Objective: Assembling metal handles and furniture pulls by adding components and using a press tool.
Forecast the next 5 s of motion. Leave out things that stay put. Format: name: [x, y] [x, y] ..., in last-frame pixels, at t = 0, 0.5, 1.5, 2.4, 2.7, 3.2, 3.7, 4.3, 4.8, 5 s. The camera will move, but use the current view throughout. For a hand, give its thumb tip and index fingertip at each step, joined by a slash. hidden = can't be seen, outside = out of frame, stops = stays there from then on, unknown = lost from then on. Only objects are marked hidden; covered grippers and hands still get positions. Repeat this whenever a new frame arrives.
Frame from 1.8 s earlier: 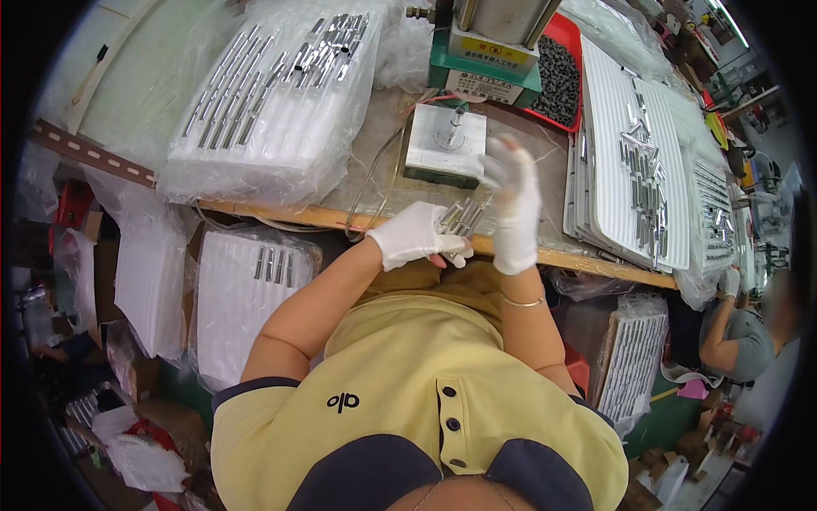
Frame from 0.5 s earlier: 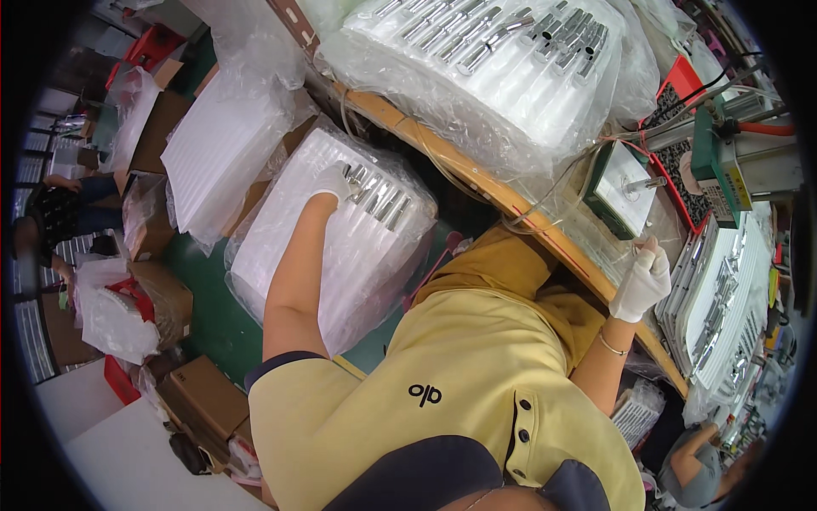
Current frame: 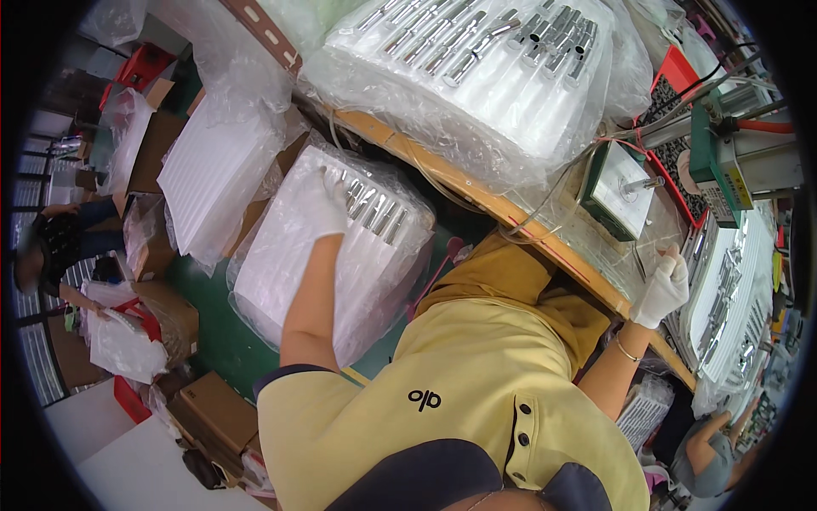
metal tweezers: [640, 262] [640, 262] [640, 262] [686, 191] [686, 195] [680, 183] [683, 187] [674, 288] [719, 336] [712, 330]
chrome handle tube: hidden hidden hidden [457, 76] [602, 219] [617, 209] [615, 206] [641, 261] [627, 251] [627, 242]
left hand: [345, 189]/[332, 173] [343, 192]/[332, 184] [328, 180]/[298, 173] [464, 98]/[456, 83] [604, 241]/[611, 223] [611, 223]/[615, 204] [610, 221]/[612, 202] [631, 265]/[644, 256] [619, 264]/[629, 250] [617, 258]/[627, 244]
right hand: [673, 249]/[660, 249] [682, 263]/[670, 263] [661, 256]/[672, 256] [682, 197]/[677, 196] [683, 201]/[679, 204] [677, 189]/[675, 191] [681, 193]/[678, 195] [669, 291]/[668, 287] [708, 333]/[704, 338] [698, 332]/[698, 334]

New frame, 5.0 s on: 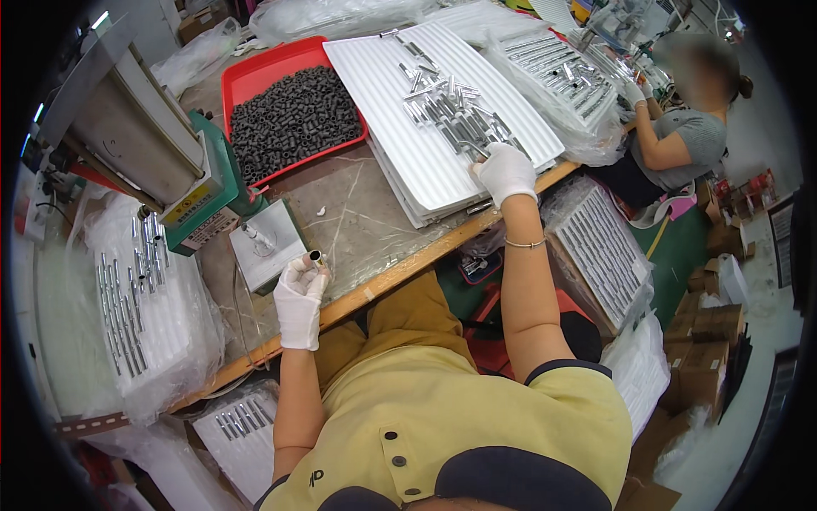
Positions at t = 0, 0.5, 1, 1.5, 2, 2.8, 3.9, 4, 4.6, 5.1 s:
metal tweezers: [479, 151] [353, 225] [302, 248] [268, 234] [287, 274] [351, 219] [318, 234] [310, 249] [523, 171] [424, 213]
chrome handle tube: [313, 259] [303, 267] [283, 278] [221, 257] [282, 292] hidden [267, 279] [279, 279] [310, 278] [305, 285]
chrome handle tube: hidden hidden hidden hidden hidden hidden [279, 271] [292, 267] [323, 279] [323, 271]
short chrome sleeve: hidden [334, 233] [288, 255] [265, 242] [283, 279] hidden hidden hidden hidden hidden
short chrome sleeve: hidden hidden hidden hidden hidden hidden hidden hidden [526, 173] [486, 168]
left hand: [325, 275]/[315, 260] [311, 275]/[301, 261] [301, 277]/[285, 265] [236, 256]/[220, 252] [282, 292]/[289, 286] [144, 350]/[128, 350] [291, 275]/[277, 272] [304, 272]/[288, 264] [322, 274]/[325, 274] [332, 278]/[321, 267]
right hand: [480, 166]/[488, 163] [353, 241]/[351, 223] [295, 273]/[294, 259] [268, 241]/[270, 221] [282, 288]/[274, 276] [360, 213]/[358, 223] [321, 221]/[319, 217] [332, 242]/[327, 239] [508, 175]/[533, 169] [491, 174]/[497, 167]

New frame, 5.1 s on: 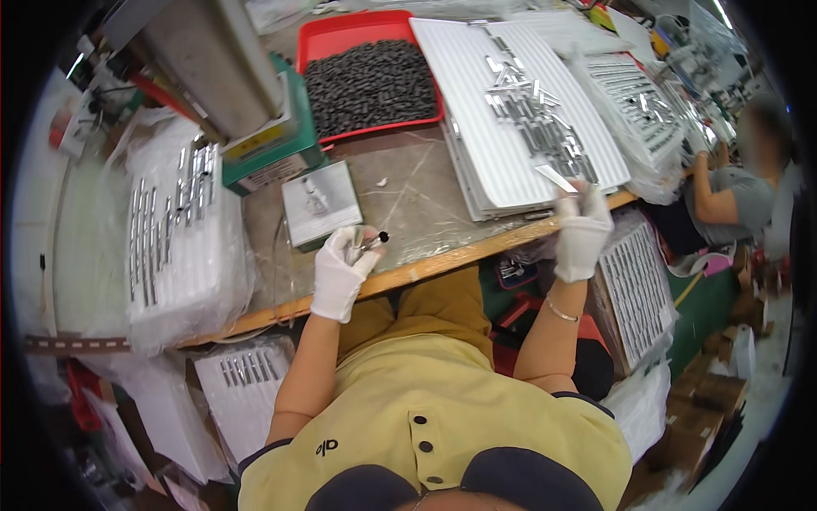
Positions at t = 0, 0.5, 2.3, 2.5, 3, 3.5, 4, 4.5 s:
metal tweezers: [490, 208] [367, 236] [360, 204] [357, 229] [357, 230] [354, 231] [374, 118] [395, 115]
chrome handle tube: [351, 253] [327, 263] [302, 269] [317, 272] [320, 280] [326, 312] [153, 271] [206, 266]
chrome handle tube: [373, 243] [341, 251] [335, 280] [345, 287] [349, 295] [328, 285] [159, 267] [213, 262]
short chrome sleeve: [555, 179] [347, 236] [325, 246] [339, 256] [342, 265] [330, 268] hidden hidden
left hand: [380, 252]/[372, 238] [358, 261]/[340, 251] [328, 274]/[333, 260] [350, 287]/[344, 253] [355, 295]/[345, 275] [342, 291]/[348, 275] [168, 263]/[154, 246] [205, 213]/[190, 213]
right hand: [560, 186]/[566, 180] [356, 253]/[351, 233] [344, 224]/[338, 226] [340, 246]/[326, 249] [339, 263]/[333, 261] [345, 243]/[349, 242] [379, 120]/[386, 118] [396, 112]/[400, 112]

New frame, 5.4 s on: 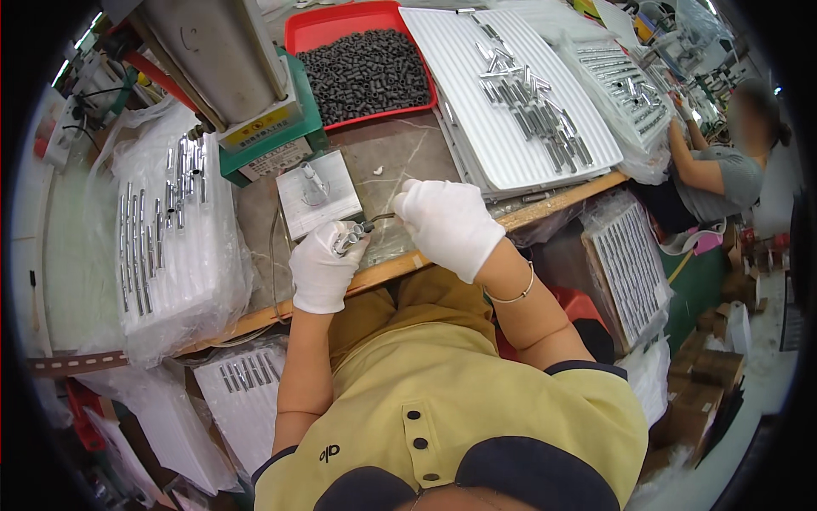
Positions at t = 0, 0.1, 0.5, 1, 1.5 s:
chrome handle tube: [341, 243] [342, 241] [325, 239] [320, 238] [321, 251]
chrome handle tube: [350, 239] [350, 238] [334, 241] [331, 242] [331, 252]
right hand: [414, 216]/[420, 215] [418, 222]/[421, 221] [406, 215]/[408, 210] [530, 117]/[543, 115] [490, 156]/[491, 143]

